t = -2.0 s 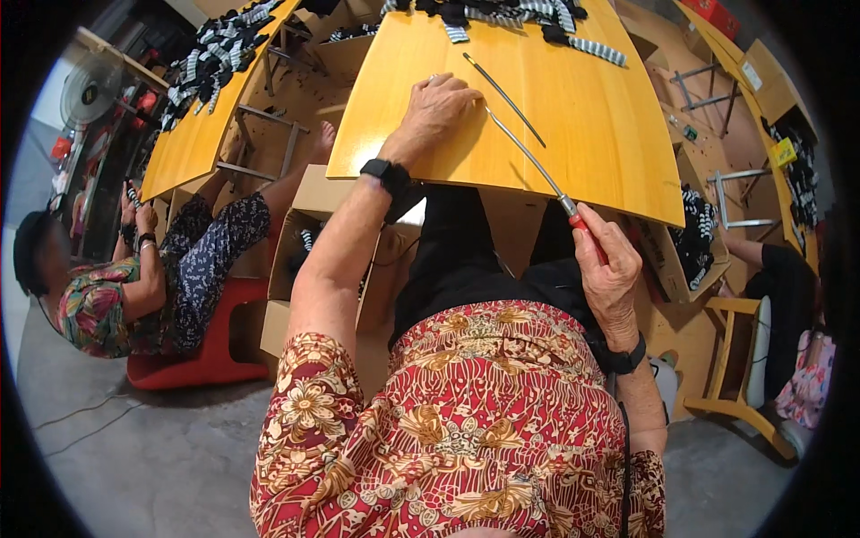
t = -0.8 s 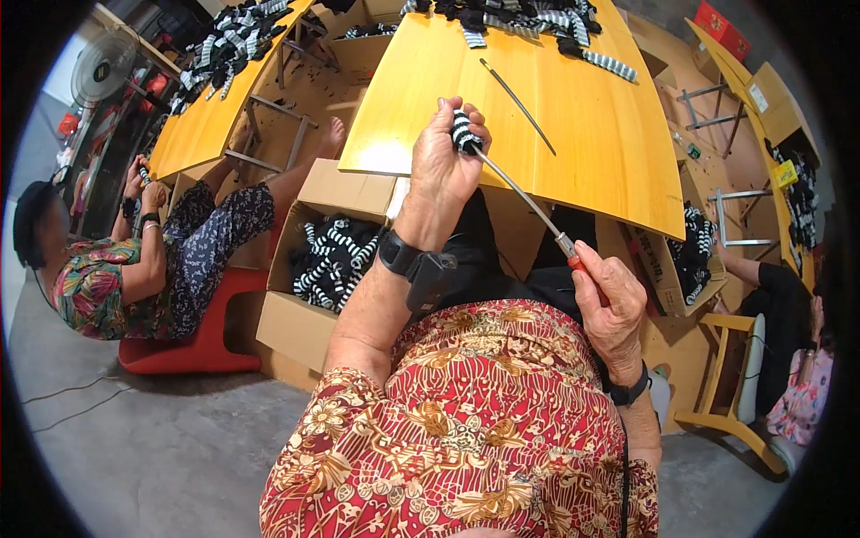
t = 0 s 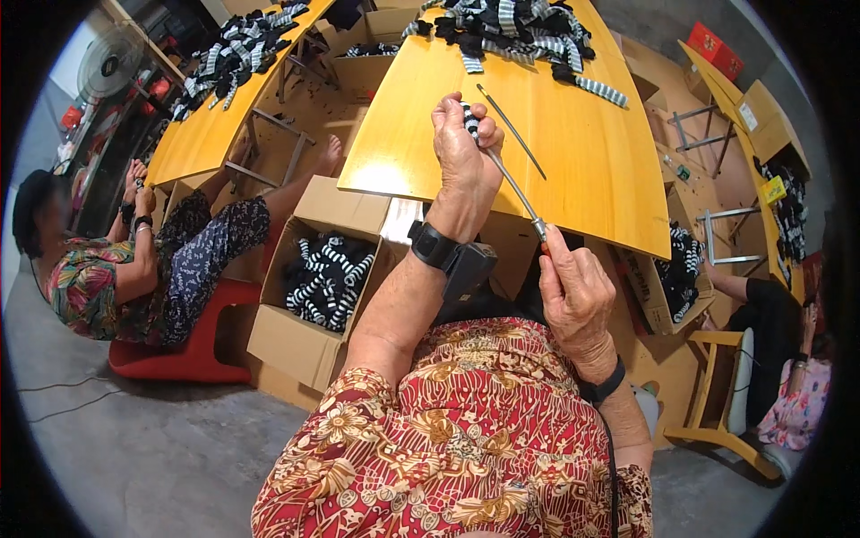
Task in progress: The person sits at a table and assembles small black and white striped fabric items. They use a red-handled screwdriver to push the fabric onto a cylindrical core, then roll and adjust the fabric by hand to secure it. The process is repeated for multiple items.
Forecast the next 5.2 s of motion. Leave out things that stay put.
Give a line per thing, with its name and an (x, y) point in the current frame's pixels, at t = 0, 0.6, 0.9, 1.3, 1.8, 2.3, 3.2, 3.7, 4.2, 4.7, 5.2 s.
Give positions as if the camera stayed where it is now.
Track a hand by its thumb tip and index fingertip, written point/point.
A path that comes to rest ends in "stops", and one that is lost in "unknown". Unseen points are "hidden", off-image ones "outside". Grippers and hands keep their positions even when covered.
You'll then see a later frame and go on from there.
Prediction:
red-handled screwdriver: (539, 226) (530, 210) (521, 196) (550, 220) (538, 190) (547, 224) (540, 227) (552, 226) (563, 233) (577, 240) (581, 259)
black and white striped fabric tube with black end: (470, 122) (473, 107) (465, 101) (483, 115) (491, 105) (496, 144) (474, 131) (503, 125) (504, 152) (526, 158) (528, 164)
left hand: (449, 96)/(460, 93) (453, 85)/(475, 83) (474, 96)/(491, 99) (434, 97)/(489, 97) (498, 96)/(524, 102) (440, 80)/(477, 77) (437, 80)/(461, 70) (508, 97)/(513, 83) (439, 100)/(471, 90) (466, 108)/(483, 107) (489, 127)/(465, 84)
right hand: (550, 259)/(555, 225) (542, 251)/(544, 211) (533, 232)/(534, 192) (558, 249)/(562, 216) (543, 220)/(549, 184) (556, 242)/(557, 208) (543, 245)/(549, 210) (548, 227)/(555, 195) (567, 249)/(568, 219) (576, 257)/(583, 230) (575, 270)/(585, 238)

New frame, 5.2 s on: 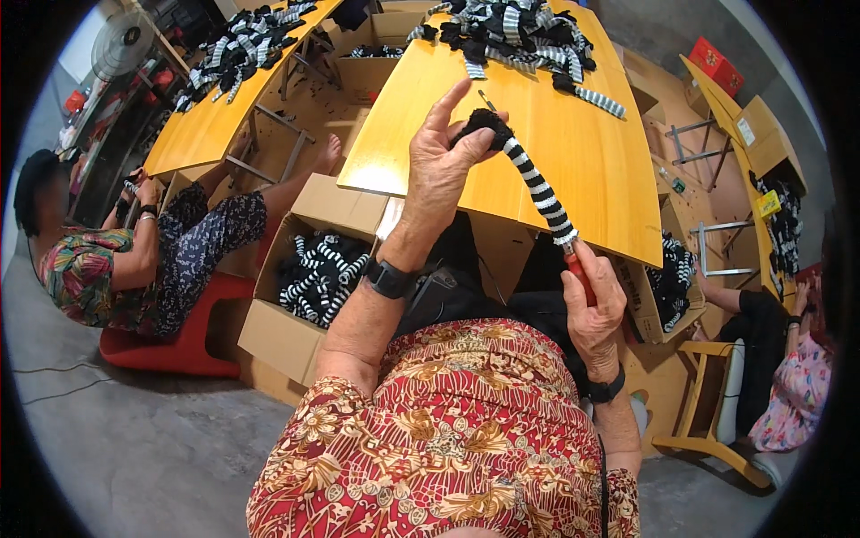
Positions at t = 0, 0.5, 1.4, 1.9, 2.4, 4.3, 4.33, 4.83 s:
red-handled screwdriver: (574, 262) (581, 262) (580, 286) (589, 280) (594, 278) (574, 281) (575, 281) (582, 280)
black and white striped fabric tube with black end: (525, 168) (529, 172) (524, 199) (543, 180) (560, 184) (537, 190) (536, 190) (541, 179)
left hand: (489, 131)/(469, 88) (495, 136)/(489, 108) (493, 161)/(496, 139) (500, 135)/(503, 133) (514, 154)/(519, 141) (499, 136)/(517, 130) (496, 135)/(512, 129) (505, 139)/(514, 132)
right hand: (568, 273)/(579, 242) (581, 273)/(586, 243) (595, 290)/(578, 263) (602, 288)/(587, 260) (605, 282)/(595, 251) (569, 293)/(569, 253) (563, 295)/(567, 254) (574, 293)/(586, 253)

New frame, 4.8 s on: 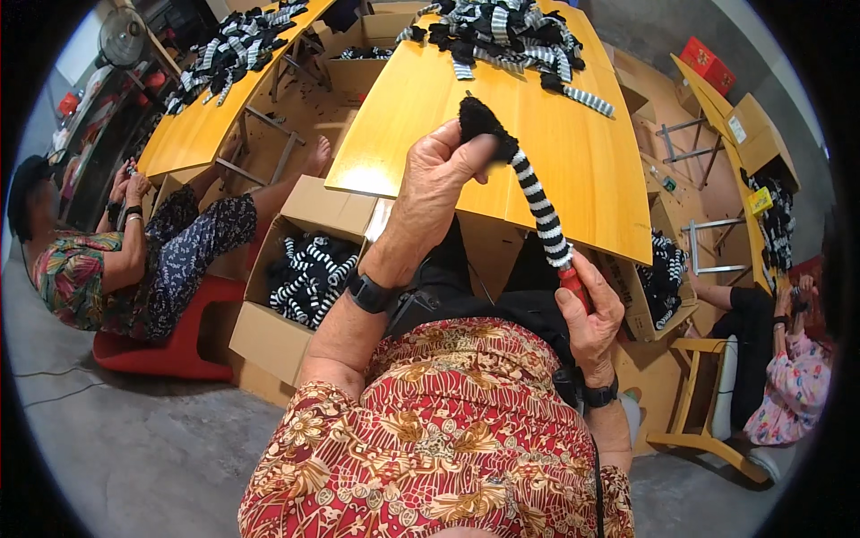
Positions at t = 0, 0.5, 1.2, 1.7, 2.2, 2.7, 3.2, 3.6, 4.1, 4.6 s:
red-handled screwdriver: (570, 278) (569, 274) (568, 272) (564, 270) (568, 263) (560, 255) (559, 259) (558, 255) (561, 255) (568, 271)
black and white striped fabric tube with black end: (527, 178) (530, 185) (523, 189) (522, 171) (512, 177) (518, 169) (510, 173) (517, 172) (513, 175) (511, 195)
left hand: (489, 138)/(498, 131) (490, 138)/(504, 138) (499, 154)/(514, 159) (478, 134)/(487, 130) (469, 130)/(488, 129) (488, 143)/(502, 139) (466, 134)/(477, 129) (480, 140)/(490, 135) (479, 145)/(494, 142) (454, 155)/(475, 134)
right hand: (561, 291)/(573, 251) (561, 284)/(571, 248) (561, 282)/(568, 248) (564, 283)/(568, 249) (568, 275)/(569, 243) (557, 265)/(563, 236) (557, 271)/(563, 236) (557, 265)/(564, 233) (560, 264)/(562, 231) (580, 273)/(564, 245)

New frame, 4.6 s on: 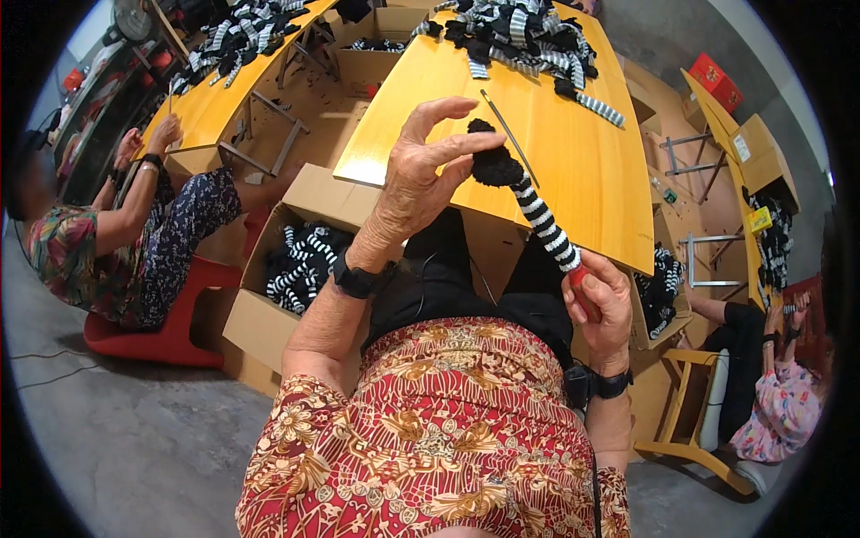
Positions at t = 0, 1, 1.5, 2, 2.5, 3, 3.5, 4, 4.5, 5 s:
red-handled screwdriver: (578, 276) (577, 280) (592, 275) (566, 288) (563, 286) (565, 281) (572, 283) (577, 285) (583, 272) (593, 271)
black and white striped fabric tube with black end: (528, 198) (534, 185) (556, 176) (520, 198) (514, 196) (509, 191) (533, 183) (553, 190) (526, 187) (524, 192)
left hand: (473, 153)/(498, 134) (493, 146)/(499, 146) (476, 135)/(481, 128) (504, 147)/(518, 137) (502, 147)/(511, 138) (479, 136)/(480, 130) (489, 137)/(497, 133) (521, 154)/(528, 144) (482, 136)/(505, 132) (481, 137)/(511, 153)
right hand: (590, 279)/(574, 250) (574, 289)/(580, 259) (583, 285)/(595, 256) (564, 296)/(569, 261) (564, 294)/(569, 258) (569, 294)/(573, 258) (575, 293)/(577, 261) (578, 293)/(581, 262) (586, 283)/(583, 251) (608, 269)/(587, 246)

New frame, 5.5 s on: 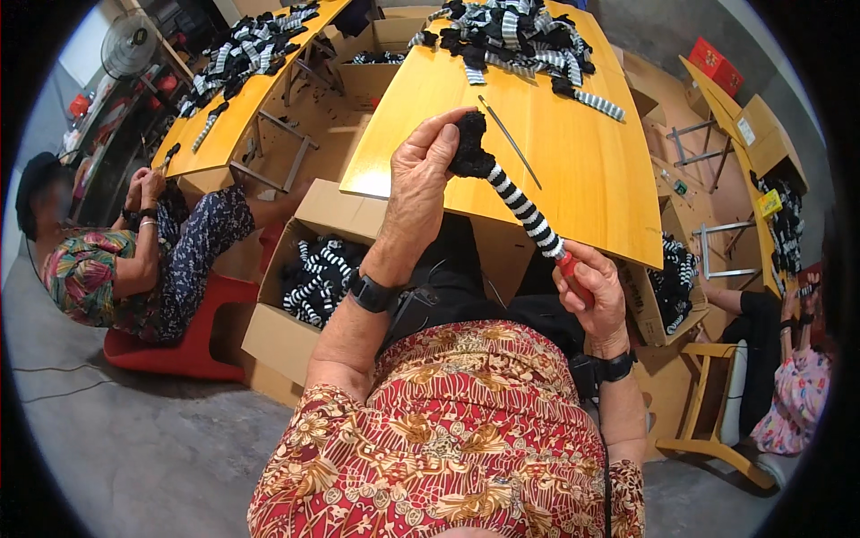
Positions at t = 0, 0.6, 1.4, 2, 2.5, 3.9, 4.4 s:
red-handled screwdriver: (567, 265) (569, 259) (569, 262) (570, 260) (552, 287) (565, 285) (561, 287)
black and white striped fabric tube with black end: (507, 190) (523, 180) (518, 184) (516, 183) (503, 204) (527, 195) (522, 196)
left hand: (453, 126)/(469, 109) (482, 142)/(497, 130) (463, 127)/(492, 128) (455, 128)/(481, 124) (465, 137)/(481, 140) (471, 127)/(481, 128) (469, 130)/(477, 125)
right hand: (583, 265)/(562, 242) (582, 259)/(566, 231) (579, 267)/(567, 237) (576, 266)/(563, 236) (548, 300)/(538, 243) (552, 291)/(555, 239) (552, 294)/(552, 240)

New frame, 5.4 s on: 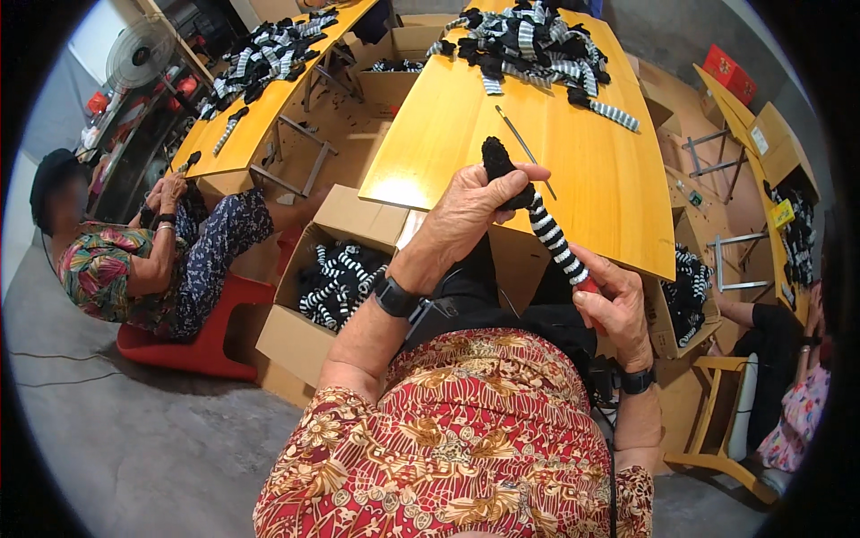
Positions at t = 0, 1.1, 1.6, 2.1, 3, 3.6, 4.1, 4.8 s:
red-handled screwdriver: (586, 288) (570, 295) (582, 300) (572, 293) (567, 307) (587, 304) (581, 296) (587, 300)
left hand: (524, 170)/(540, 178) (482, 146)/(491, 141) (524, 174)/(532, 170) (503, 179)/(510, 178) (486, 169)/(493, 166) (511, 186)/(538, 191) (515, 180)/(533, 182) (498, 175)/(505, 172)
right hand: (583, 298)/(573, 249) (563, 299)/(564, 250) (577, 303)/(579, 259) (567, 298)/(564, 253) (568, 317)/(559, 269) (601, 305)/(570, 261) (578, 299)/(569, 255) (582, 308)/(575, 262)

